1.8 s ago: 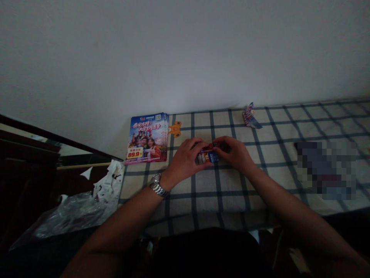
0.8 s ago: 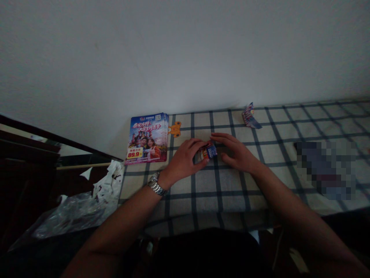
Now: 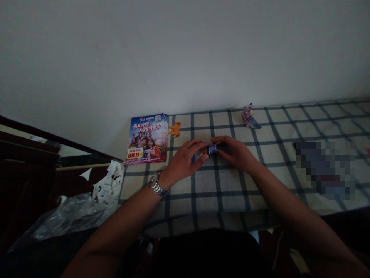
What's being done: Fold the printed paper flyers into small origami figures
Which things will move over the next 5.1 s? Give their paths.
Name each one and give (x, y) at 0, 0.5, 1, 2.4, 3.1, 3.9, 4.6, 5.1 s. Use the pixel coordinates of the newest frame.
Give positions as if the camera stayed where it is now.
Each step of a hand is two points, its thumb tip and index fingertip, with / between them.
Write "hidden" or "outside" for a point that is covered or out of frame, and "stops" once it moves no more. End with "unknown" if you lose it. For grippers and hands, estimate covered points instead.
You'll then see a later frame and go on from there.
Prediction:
right hand: (217, 152)/(212, 142) (217, 150)/(215, 148) (217, 148)/(214, 149) (214, 149)/(214, 146) (213, 151)/(212, 145) (212, 152)/(209, 143) (213, 152)/(206, 147) (210, 154)/(204, 147)

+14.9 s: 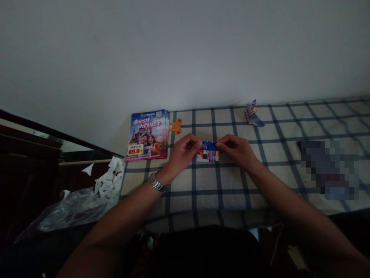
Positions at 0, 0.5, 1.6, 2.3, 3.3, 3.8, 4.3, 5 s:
left hand: (203, 143)/(200, 147) (206, 149)/(205, 147) (207, 151)/(210, 147) (206, 150)/(207, 145) (207, 150)/(207, 148) (204, 146)/(201, 145) stops
right hand: (216, 145)/(217, 147) (214, 148)/(214, 148) (213, 151)/(213, 150) (213, 153)/(212, 149) (212, 152)/(211, 149) (217, 147)/(216, 144) stops

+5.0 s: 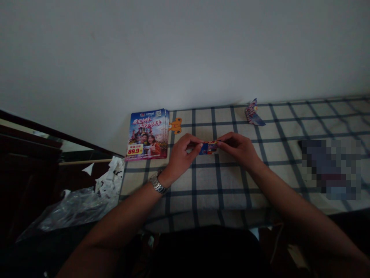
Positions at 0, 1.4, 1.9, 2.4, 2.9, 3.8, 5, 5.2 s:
right hand: (218, 145)/(219, 143) (218, 144)/(218, 144) (217, 145)/(217, 142) (214, 148)/(211, 146) (216, 146)/(213, 146) (214, 150)/(211, 151) stops

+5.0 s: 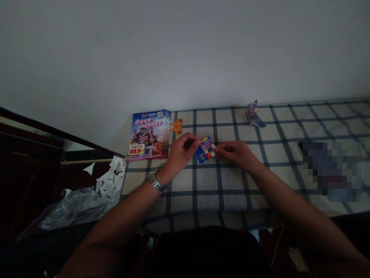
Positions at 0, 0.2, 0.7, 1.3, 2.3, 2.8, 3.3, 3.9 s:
partly folded colorful paper flyer: (205, 149) (204, 148) (201, 142) (208, 146) (206, 150) (207, 151) (209, 150) (210, 152)
left hand: (201, 142)/(199, 143) (200, 142)/(198, 143) (197, 140)/(196, 140) (209, 153)/(209, 149) (212, 157)/(210, 147) (209, 153)/(210, 146) (215, 162)/(213, 143) (214, 161)/(215, 145)
right hand: (214, 152)/(212, 153) (214, 151)/(212, 151) (218, 146)/(217, 140) (215, 151)/(214, 143) (214, 156)/(212, 143) (215, 154)/(213, 144) (216, 148)/(217, 142) (218, 146)/(219, 143)

